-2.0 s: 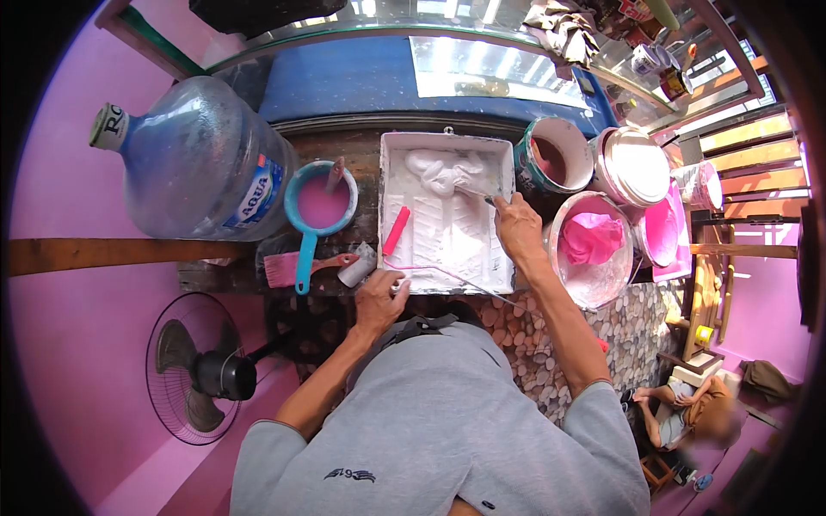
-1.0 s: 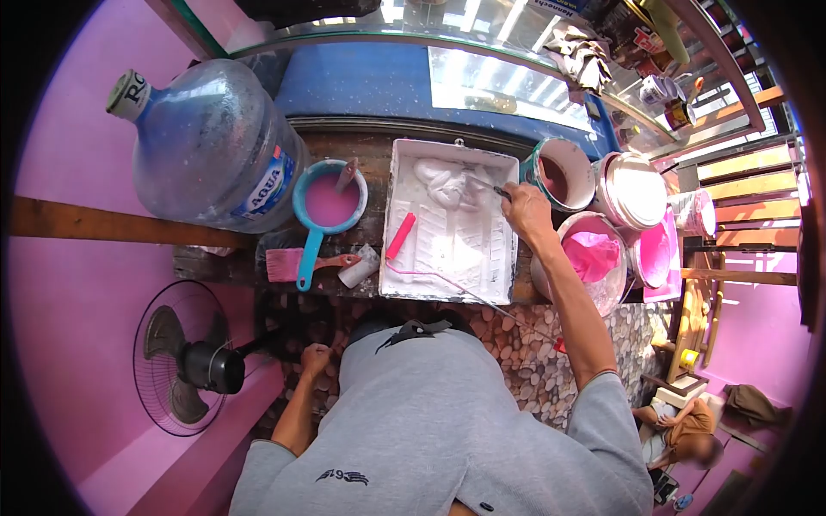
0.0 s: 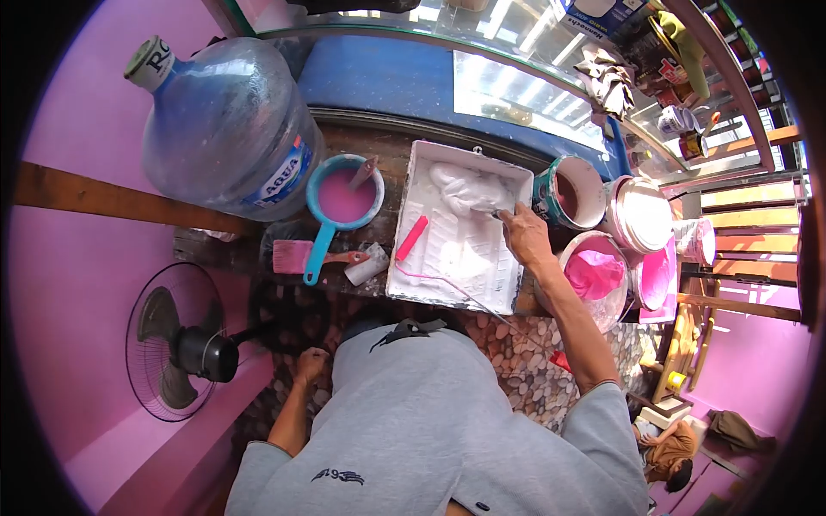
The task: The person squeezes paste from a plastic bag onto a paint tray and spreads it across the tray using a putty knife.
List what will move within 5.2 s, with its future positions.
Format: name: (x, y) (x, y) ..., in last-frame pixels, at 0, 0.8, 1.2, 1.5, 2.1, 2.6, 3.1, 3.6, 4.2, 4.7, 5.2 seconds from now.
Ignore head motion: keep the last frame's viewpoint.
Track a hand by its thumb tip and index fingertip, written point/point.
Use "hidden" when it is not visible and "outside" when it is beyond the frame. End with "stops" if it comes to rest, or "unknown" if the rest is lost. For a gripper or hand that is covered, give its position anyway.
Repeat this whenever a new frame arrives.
metal putty knife with dark handle: (497, 212) (471, 195) (450, 179) (452, 172) (465, 182) (462, 176) (446, 180) (472, 214) (504, 206) (520, 211) (516, 209)
left hand: (326, 354)/(325, 354) (334, 359)/(334, 359) (333, 358)/(335, 361) (334, 361)/(334, 361) (335, 359)/(334, 359) (336, 356)/(336, 358) (336, 359)/(335, 359) (357, 322)/(358, 323) (397, 300)/(394, 307) (409, 301)/(407, 318) (399, 303)/(397, 316)
right hand: (510, 223)/(505, 218) (486, 196)/(482, 193) (466, 182)/(465, 175) (465, 178)/(465, 169) (477, 190)/(478, 183) (472, 185)/(473, 178) (463, 186)/(460, 181) (491, 225)/(490, 218) (516, 220)/(519, 215) (530, 226)/(533, 220) (529, 220)/(530, 217)

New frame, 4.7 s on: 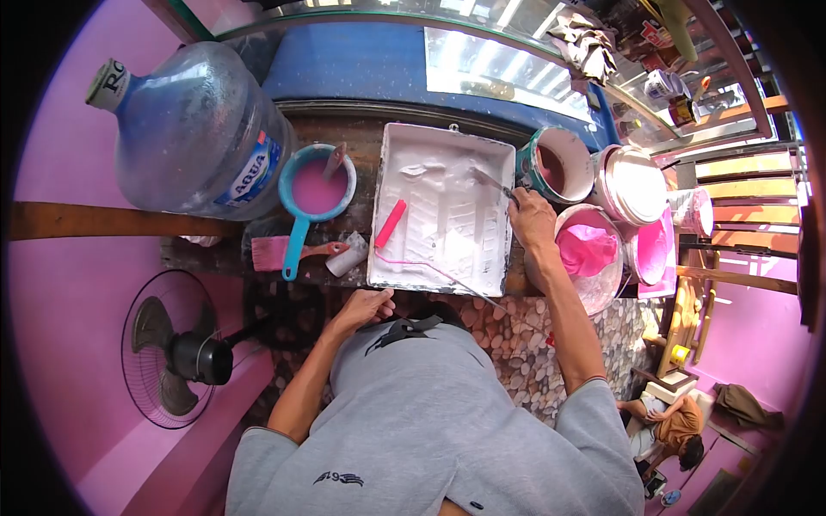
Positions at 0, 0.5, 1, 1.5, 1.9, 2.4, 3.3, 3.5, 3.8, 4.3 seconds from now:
metal putty knife with dark handle: (501, 187) (496, 186) (489, 172) (486, 179) (488, 179) (482, 181) (428, 161) (424, 151) (445, 163) (436, 163)
left hand: (390, 289)/(391, 307) (381, 292)/(381, 305) (389, 280)/(391, 288) (414, 279)/(419, 282) (414, 284)/(416, 286) (406, 279)/(410, 284) stops
right hand: (512, 202)/(516, 196) (510, 196)/(511, 193) (506, 181)/(504, 178) (500, 190)/(501, 181) (505, 189)/(506, 182) (494, 190)/(494, 183) (445, 157)/(445, 157) (436, 148)/(443, 144) (459, 157)/(469, 165) (445, 160)/(455, 170)

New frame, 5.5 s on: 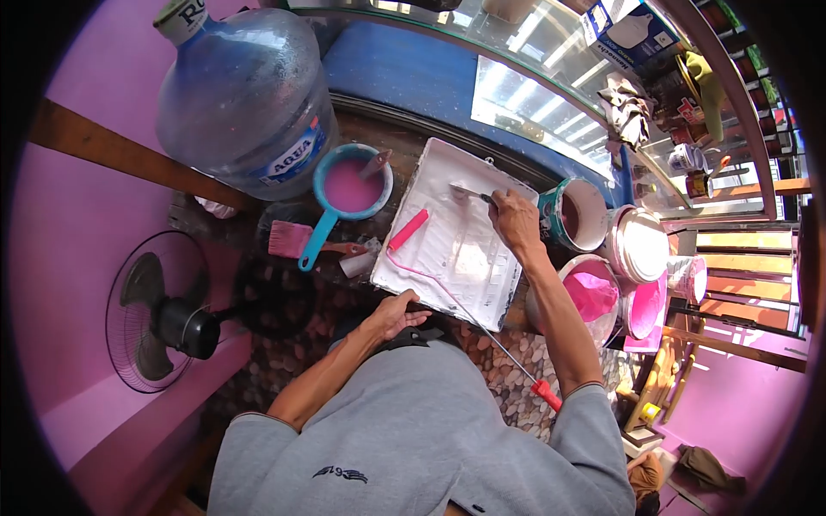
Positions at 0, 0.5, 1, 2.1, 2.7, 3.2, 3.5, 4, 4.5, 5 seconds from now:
metal putty knife with dark handle: (478, 195) (464, 203) (462, 181) (485, 212) (492, 225) (522, 244) (518, 249) (510, 245) (514, 240) (511, 230)
white paint tray: (456, 233) (455, 233) (455, 233) (456, 232) (463, 233) (468, 235) stops
right hand: (494, 205)/(497, 203) (479, 214)/(478, 209) (480, 188)/(477, 185) (503, 229)/(498, 220) (506, 241)/(510, 239) (529, 264)/(535, 264) (518, 265)/(524, 267) (512, 263)/(517, 266) (517, 257)/(522, 259) (514, 245)/(521, 247)

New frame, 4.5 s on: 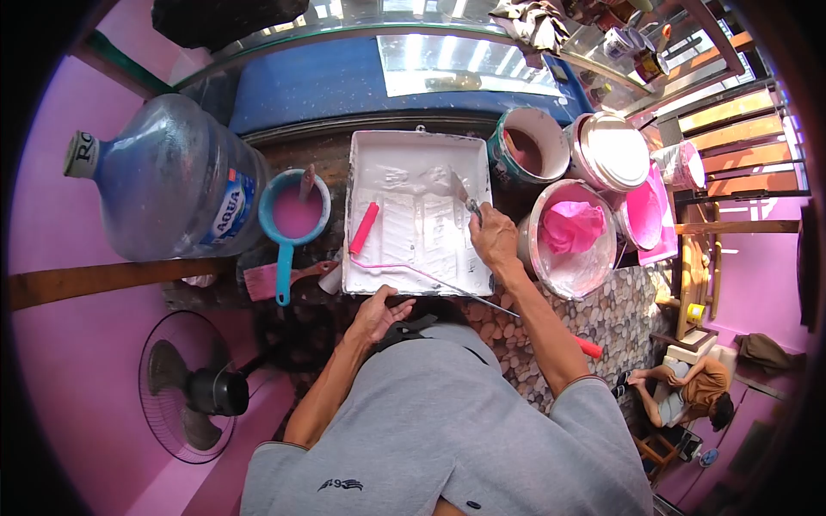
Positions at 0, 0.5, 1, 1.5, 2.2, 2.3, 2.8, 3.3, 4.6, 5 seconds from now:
metal putty knife with dark handle: (467, 199) (460, 189) (445, 190) (427, 185) (410, 178) (404, 184) (400, 180) (396, 173) (446, 190) (419, 187)
right hand: (476, 215)/(484, 214) (468, 203)/(478, 202) (452, 203)/(461, 202) (436, 196)/(446, 195) (418, 189)/(425, 190) (416, 191)/(423, 190) (410, 190)/(418, 190) (405, 181)/(412, 181) (450, 200)/(457, 200) (428, 199)/(434, 200)

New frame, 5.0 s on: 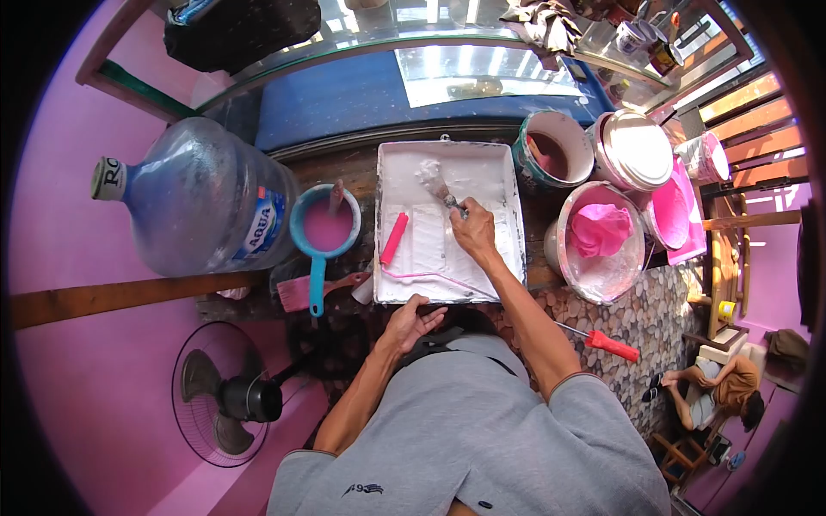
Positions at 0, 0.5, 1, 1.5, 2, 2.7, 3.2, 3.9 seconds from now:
metal putty knife with dark handle: (447, 197) (440, 189) (456, 190) (464, 190) (434, 181) (488, 193) stops
right hand: (455, 208)/(462, 209) (462, 202)/(464, 194) (476, 202)/(468, 193) (485, 197)/(474, 188) (451, 176)/(444, 180) (505, 201)/(501, 191) (497, 203)/(496, 194) (497, 200)/(499, 193)

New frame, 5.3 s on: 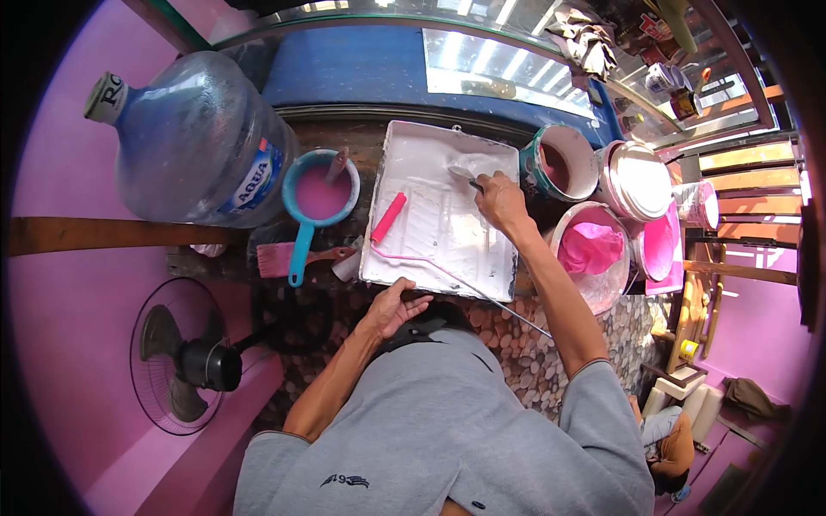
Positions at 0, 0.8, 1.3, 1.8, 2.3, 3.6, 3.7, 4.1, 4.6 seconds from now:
metal putty knife with dark handle: (470, 179) (444, 161) (428, 151) (425, 147) (446, 165) (506, 193) (502, 183) (499, 176) (500, 164)
right hand: (485, 189)/(483, 184) (461, 169)/(461, 164) (443, 154)/(443, 151) (443, 150)/(443, 146) (464, 163)/(462, 163) (522, 200)/(521, 195) (518, 189)/(520, 188) (509, 178)/(515, 181) (505, 172)/(509, 175)

